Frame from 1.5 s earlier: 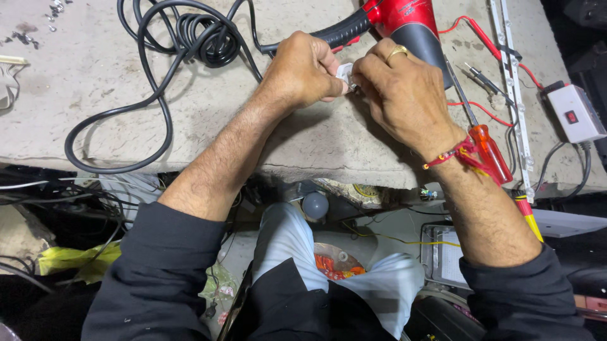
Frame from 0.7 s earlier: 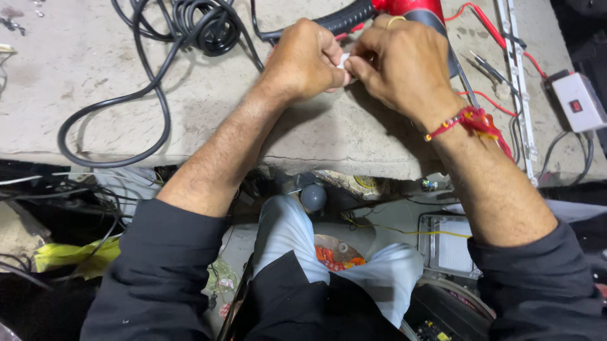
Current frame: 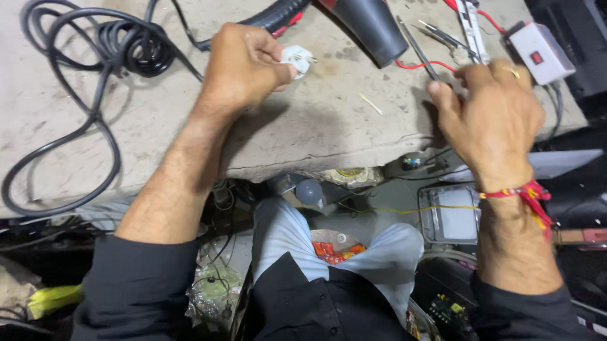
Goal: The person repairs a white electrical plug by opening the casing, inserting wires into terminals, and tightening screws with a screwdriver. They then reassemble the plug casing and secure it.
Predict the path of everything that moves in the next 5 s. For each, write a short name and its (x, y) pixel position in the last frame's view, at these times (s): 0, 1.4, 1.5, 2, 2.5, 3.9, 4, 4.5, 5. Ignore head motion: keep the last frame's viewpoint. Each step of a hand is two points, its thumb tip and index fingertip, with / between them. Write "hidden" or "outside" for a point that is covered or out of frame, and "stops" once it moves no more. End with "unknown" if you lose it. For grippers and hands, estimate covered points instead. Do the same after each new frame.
white plug body with pins: (298, 62) (304, 62) (303, 62) (303, 63) (301, 59) (310, 46) (311, 45) (300, 49) (299, 53)
red-handled screwdriver: (438, 83) (371, 153) (371, 153) (374, 151) (381, 138) (396, 102) (399, 99) (392, 106) (393, 110)
black power cord: (102, 90) (107, 92) (106, 92) (106, 87) (108, 87) (145, 68) (148, 67) (113, 88) (103, 93)
left hand: (291, 69)/(283, 61) (298, 66)/(292, 64) (299, 65)/(292, 64) (298, 67)/(291, 63) (294, 65)/(289, 60) (307, 57)/(299, 46) (308, 57)/(299, 45) (297, 59)/(288, 48) (293, 67)/(286, 52)
right hand: (431, 85)/(456, 80) (372, 165)/(387, 147) (373, 165)/(386, 147) (375, 156)/(383, 147) (376, 149)/(397, 136) (397, 107)/(402, 105) (393, 100)/(399, 92) (395, 119)/(422, 114) (390, 120)/(421, 113)

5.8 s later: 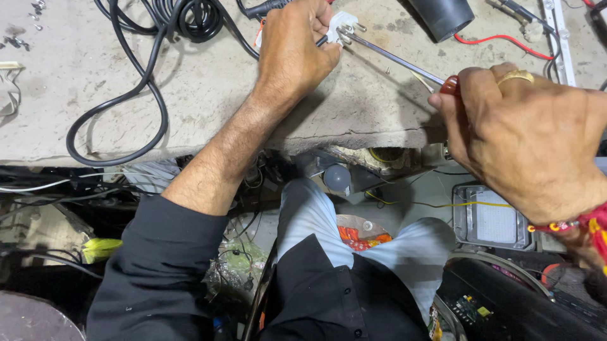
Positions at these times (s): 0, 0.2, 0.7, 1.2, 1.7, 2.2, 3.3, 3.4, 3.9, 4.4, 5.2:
white plug body with pins: (342, 27) (342, 25) (342, 27) (341, 26) (340, 27) (342, 29) (339, 28) (339, 29) (340, 26) (258, 6) (283, 87)
red-handled screwdriver: (446, 84) (433, 95) (423, 116) (424, 113) (430, 103) (438, 105) (440, 100) (427, 106) (428, 112) (454, 62) (389, 13)
black power cord: (154, 59) (153, 55) (152, 60) (151, 57) (151, 56) (152, 58) (151, 61) (151, 58) (153, 60) (145, 55) (137, 65)
left hand: (337, 45)/(329, 28) (337, 44)/(329, 26) (339, 48)/(339, 9) (340, 46)/(341, 12) (340, 47)/(340, 15) (340, 45)/(338, 20) (337, 49)/(329, 27) (337, 49)/(331, 26) (342, 42)/(340, 14) (266, 14)/(261, 9) (266, 113)/(275, 80)
right hand: (443, 104)/(479, 105) (433, 97)/(445, 111) (429, 134)/(434, 121) (433, 137)/(431, 121) (428, 119)/(458, 117) (429, 121)/(456, 114) (430, 113)/(455, 115) (425, 113)/(445, 121) (444, 98)/(430, 125) (452, 71)/(466, 60) unknown

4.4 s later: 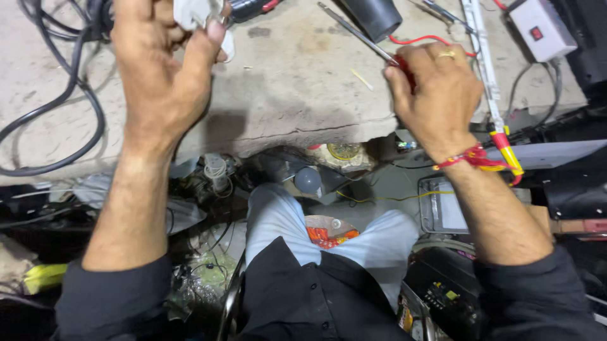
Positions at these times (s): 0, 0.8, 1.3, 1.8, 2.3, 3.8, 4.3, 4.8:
white plug body with pins: (197, 11) (233, 92) (270, 82) (281, 78) (292, 75) (320, 73) (323, 71) (303, 29)
white plug cover: (227, 47) hidden hidden (312, 67) (295, 66) (314, 61) (314, 66) (286, 16)
red-handled screwdriver: (395, 62) (329, 17) stops
black power cord: (76, 62) (71, 73) (76, 71) (80, 78) (81, 85) (113, 121) (117, 118) (79, 79)
left hand: (206, 19)/(200, 14) (220, 118)/(224, 84) (274, 103)/(252, 55) (289, 96)/(269, 61) (307, 84)/outside (316, 69)/(307, 38) (322, 82)/(312, 55) (291, 38)/(285, 1)

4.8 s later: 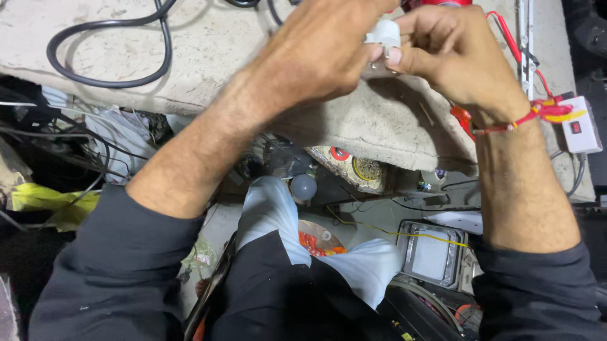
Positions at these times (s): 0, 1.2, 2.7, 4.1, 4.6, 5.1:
white plug body with pins: (383, 49) (312, 53) (336, 61) (346, 76) (350, 79) (357, 83)
white plug cover: (384, 33) (308, 64) (332, 71) (336, 86) (343, 91) (350, 95)
red-handled screwdriver: (459, 114) (459, 114) (459, 114) (522, 78) (456, 22) (433, 5)
black power cord: (161, 15) (152, 9) (154, 8) (145, 7) (150, 11) (153, 15)
left hand: (369, 53)/(379, 19) (312, 50)/(314, 42) (334, 57)/(333, 53) (341, 72)/(344, 66) (343, 78)/(359, 61) (349, 83)/(365, 66)
right hand: (385, 60)/(380, 41) (313, 42)/(313, 38) (348, 80)/(349, 72) (552, 99)/(554, 96) (465, 12)/(459, 14) (424, 15)/(426, 15)

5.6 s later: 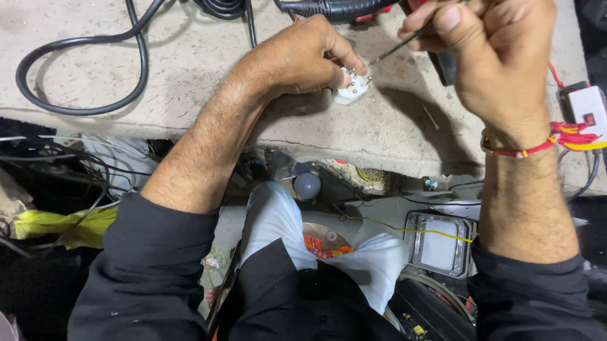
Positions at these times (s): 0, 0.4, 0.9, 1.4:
red-handled screwdriver: (444, 15) (444, 10) (446, 6) (415, 21)
right hand: (447, 4)/(437, 16) (415, 24)/(416, 23) (407, 32)/(404, 30) (390, 32)/(400, 30)

